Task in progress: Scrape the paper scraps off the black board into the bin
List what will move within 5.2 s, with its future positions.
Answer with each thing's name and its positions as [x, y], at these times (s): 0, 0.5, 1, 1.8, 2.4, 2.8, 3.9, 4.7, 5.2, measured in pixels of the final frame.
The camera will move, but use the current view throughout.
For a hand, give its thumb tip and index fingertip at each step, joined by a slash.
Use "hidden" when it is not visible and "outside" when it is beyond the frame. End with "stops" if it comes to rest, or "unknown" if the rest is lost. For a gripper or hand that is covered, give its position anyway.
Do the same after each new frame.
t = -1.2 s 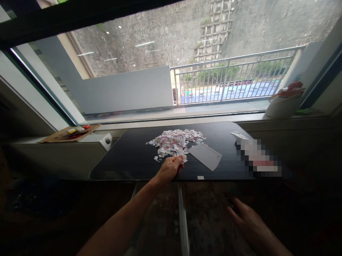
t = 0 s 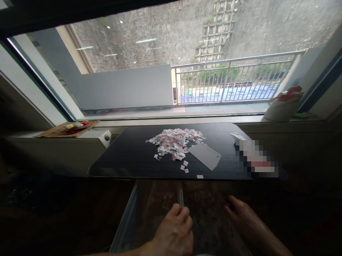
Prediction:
white plastic scraper card: [206, 156] [206, 156] [206, 156] [212, 149] [223, 174] [222, 177] [204, 159] [203, 165] [195, 165]
left hand: [190, 235]/[184, 234] [192, 252]/[185, 250] [187, 248]/[179, 251] [188, 248]/[181, 250] [189, 248]/[180, 249] [190, 248]/[181, 251] [186, 248]/[180, 251] stops
right hand: [224, 202]/[215, 196] [226, 204]/[218, 198] [217, 165]/[219, 156] [216, 147]/[213, 144] [227, 172]/[224, 170] [226, 170]/[221, 167] [207, 155]/[205, 152] [204, 161]/[201, 157] [196, 161]/[193, 157]

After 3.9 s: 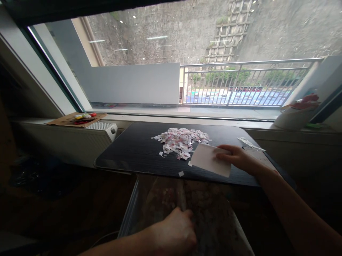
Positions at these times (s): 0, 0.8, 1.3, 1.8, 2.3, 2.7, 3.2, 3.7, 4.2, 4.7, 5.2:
white plastic scraper card: [211, 160] [210, 166] [201, 165] [220, 155] [208, 159] [205, 164] [213, 167] [213, 165] [210, 163] [211, 167] [228, 158]
left hand: [185, 246]/[179, 247] [184, 245]/[178, 248] [184, 246]/[178, 247] [191, 247]/[185, 248] [194, 247]/[188, 247] [193, 247]/[187, 247] [191, 247]/[186, 249] [190, 248]/[186, 249] [191, 246]/[186, 249] stops
right hand: [214, 157]/[211, 153] [210, 162]/[207, 158] [202, 161]/[199, 157] [222, 151]/[220, 147] [209, 154]/[206, 148] [211, 157]/[206, 151] [215, 158]/[211, 152] [214, 160]/[209, 154] [212, 159]/[208, 154] [213, 162]/[208, 159] [230, 153]/[227, 149]

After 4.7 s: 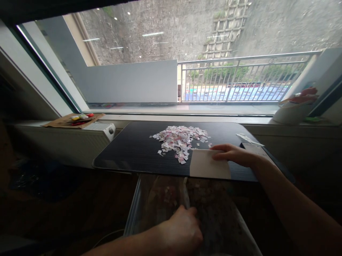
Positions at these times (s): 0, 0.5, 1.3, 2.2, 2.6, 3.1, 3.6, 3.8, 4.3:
white plastic scraper card: [210, 164] [226, 155] [210, 161] [198, 170] [200, 173] [198, 164] [199, 160] [194, 158] [203, 158]
right hand: [212, 159]/[206, 156] [228, 150]/[225, 145] [212, 156]/[210, 152] [199, 163]/[196, 159] [202, 165]/[199, 160] [201, 160]/[198, 154] [202, 157]/[199, 152] [195, 154]/[192, 150] [204, 155]/[201, 152]

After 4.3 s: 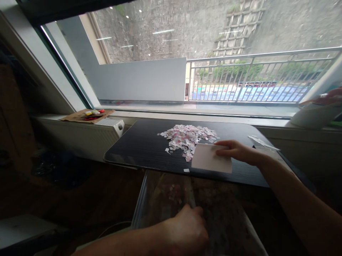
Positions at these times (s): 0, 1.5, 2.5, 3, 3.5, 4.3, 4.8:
white plastic scraper card: [212, 159] [216, 158] [215, 164] [217, 166] [209, 169] [210, 169] [218, 165]
clear plastic bin: [165, 201] [163, 200] [165, 201] [165, 200] [165, 200] [171, 201] [172, 202]
left hand: [195, 244]/[190, 244] [194, 242]/[188, 245] [194, 243]/[190, 244] [194, 245]/[191, 245] [196, 244]/[193, 244] [206, 249]/[201, 249] [204, 251]/[200, 250]
right hand: [214, 155]/[210, 152] [216, 156]/[211, 152] [219, 161]/[212, 155] [217, 163]/[211, 159] [213, 164]/[207, 159] [214, 163]/[208, 158] [222, 160]/[217, 154]

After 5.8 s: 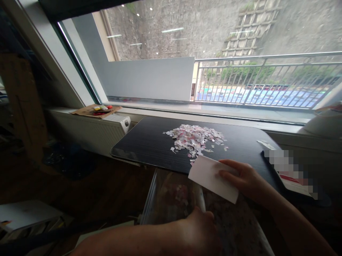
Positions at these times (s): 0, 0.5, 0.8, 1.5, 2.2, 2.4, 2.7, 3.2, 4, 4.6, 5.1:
white plastic scraper card: [214, 178] [220, 169] [229, 169] [237, 172] [247, 176] [243, 172] [228, 174] [215, 177] [217, 172] [218, 165] [226, 166]
left hand: [206, 251]/[201, 249] [207, 253]/[202, 250] [206, 252]/[202, 249] [200, 250]/[197, 250] [198, 248]/[195, 248] [198, 247]/[195, 248] [198, 248]/[196, 248] [200, 250]/[196, 248] [205, 249]/[201, 250] [204, 250]/[200, 248] [203, 251]/[198, 249]
right hand: [222, 168]/[215, 164] [223, 164]/[217, 157] [230, 162]/[225, 155] [241, 166]/[234, 161] [250, 171]/[243, 165] [248, 169]/[240, 164] [234, 167]/[227, 161] [223, 169]/[216, 164] [221, 165]/[216, 160] [225, 159]/[220, 155] [231, 160]/[225, 155]

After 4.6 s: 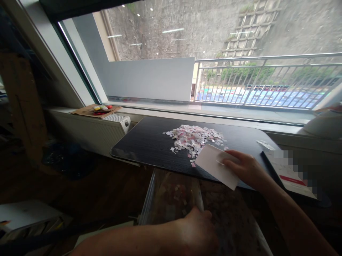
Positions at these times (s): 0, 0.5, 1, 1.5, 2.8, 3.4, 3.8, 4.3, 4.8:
white plastic scraper card: [217, 166] [225, 167] [223, 175] [213, 180] [219, 165] [206, 158] [221, 167] [228, 173] [227, 167]
clear plastic bin: [173, 200] [172, 200] [173, 200] [176, 199] [163, 198] stops
left hand: [203, 251]/[199, 248] [203, 251]/[198, 249] [204, 250]/[200, 250] [206, 251]/[201, 249] [190, 239]/[187, 241] stops
right hand: [225, 159]/[219, 155] [230, 161]/[225, 155] [231, 167]/[225, 162] [218, 173]/[212, 168] [228, 164]/[221, 162] [218, 157]/[208, 154] [231, 166]/[223, 164] [233, 169]/[228, 166] [234, 163]/[226, 161]

